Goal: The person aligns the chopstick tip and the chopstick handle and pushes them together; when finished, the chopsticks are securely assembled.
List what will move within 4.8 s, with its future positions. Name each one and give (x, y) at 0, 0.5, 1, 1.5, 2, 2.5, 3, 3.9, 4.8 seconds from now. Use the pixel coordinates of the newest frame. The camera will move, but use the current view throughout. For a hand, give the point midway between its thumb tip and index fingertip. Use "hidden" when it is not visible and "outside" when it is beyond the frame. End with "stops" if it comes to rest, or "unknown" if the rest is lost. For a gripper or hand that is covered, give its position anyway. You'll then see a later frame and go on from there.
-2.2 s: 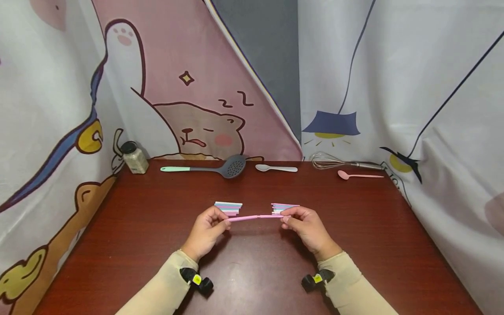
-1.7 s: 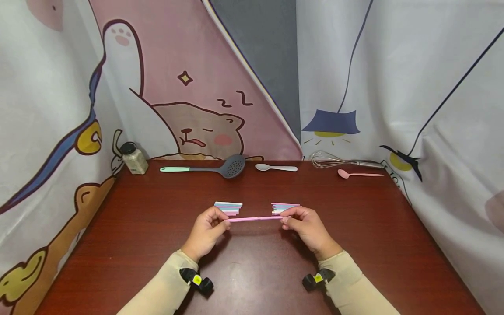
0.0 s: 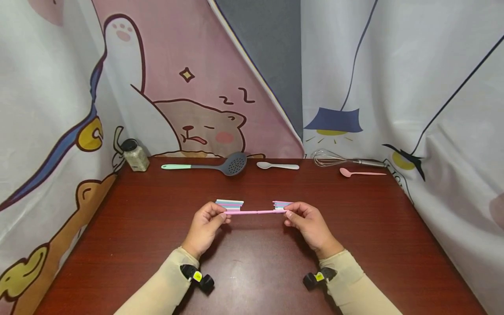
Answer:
pink chopstick handle: (241, 213) (241, 213) (242, 214) (229, 203) (199, 191) (192, 193) (187, 200) (184, 203) (183, 203)
pink chopstick tip: (272, 212) (272, 213) (272, 213) (259, 198) (225, 182) (217, 185) (214, 192) (207, 190) (207, 190)
left hand: (231, 215) (232, 216) (232, 216) (218, 207) (190, 198) (185, 198) (178, 205) (175, 210) (217, 213)
right hand: (291, 213) (291, 213) (292, 214) (294, 210) (300, 206) (305, 205) (306, 207) (305, 209) (303, 216)

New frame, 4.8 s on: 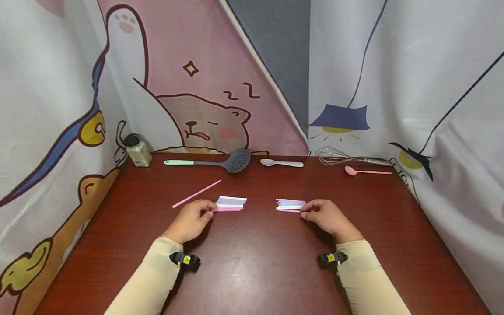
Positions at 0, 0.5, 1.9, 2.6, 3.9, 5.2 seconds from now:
pink chopstick handle: (226, 210) (226, 210) (227, 214) (239, 212) stops
pink chopstick tip: (290, 211) (289, 213) (288, 222) (272, 209) stops
left hand: (220, 210) (219, 211) (218, 218) (231, 217) stops
right hand: (307, 214) (307, 220) (306, 224) (291, 211) stops

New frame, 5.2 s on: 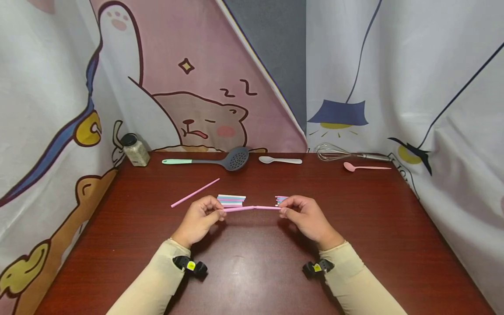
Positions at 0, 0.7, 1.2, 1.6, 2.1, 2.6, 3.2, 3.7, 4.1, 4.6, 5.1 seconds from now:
pink chopstick handle: (238, 209) (238, 209) (236, 207) (236, 206) (237, 206) (238, 207) (238, 207) (238, 207) (238, 208) (238, 207) (213, 194)
pink chopstick tip: (269, 207) (268, 209) (268, 206) (268, 205) (269, 205) (269, 206) (270, 206) (269, 205) (269, 207) (269, 206) (244, 189)
left hand: (229, 212) (229, 211) (225, 209) (225, 208) (224, 208) (226, 210) (226, 209) (225, 208) (226, 210) (226, 209) (202, 198)
right hand: (287, 211) (286, 211) (288, 207) (288, 207) (289, 206) (289, 207) (290, 207) (289, 207) (290, 208) (289, 207) (297, 199)

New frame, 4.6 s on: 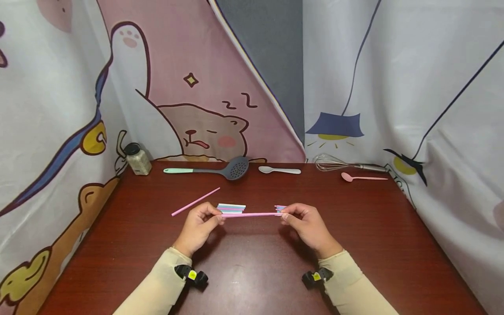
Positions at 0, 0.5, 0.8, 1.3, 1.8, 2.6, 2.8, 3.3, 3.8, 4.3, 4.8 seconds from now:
pink chopstick handle: (238, 215) (214, 202) (189, 194) (182, 198) (183, 202) stops
pink chopstick tip: (269, 214) (244, 198) (216, 185) (207, 190) stops
left hand: (226, 218) (202, 206) (178, 200) (173, 203) (174, 208) (208, 213) (220, 217) stops
right hand: (288, 216) (296, 208) (305, 204) (307, 209) (305, 212) (305, 218) (305, 219) (304, 220) (303, 219) (302, 221) (304, 227)

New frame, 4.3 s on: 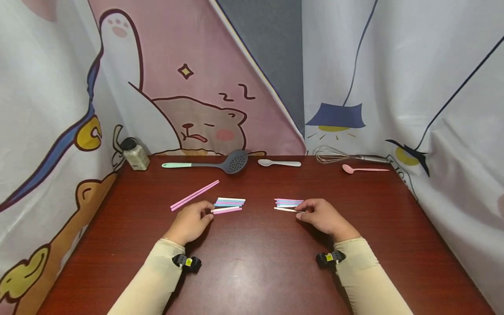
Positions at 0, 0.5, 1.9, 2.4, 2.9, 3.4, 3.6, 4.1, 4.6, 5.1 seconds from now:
cream chopstick handle: (225, 209) (226, 211) (241, 211) stops
cream chopstick tip: (287, 210) (289, 214) (275, 211) (272, 210) (272, 212) (271, 211) stops
left hand: (218, 212) (219, 213) (233, 215) (234, 216) (234, 217) (235, 215) stops
right hand: (302, 214) (304, 220) (293, 214) (290, 213) stops

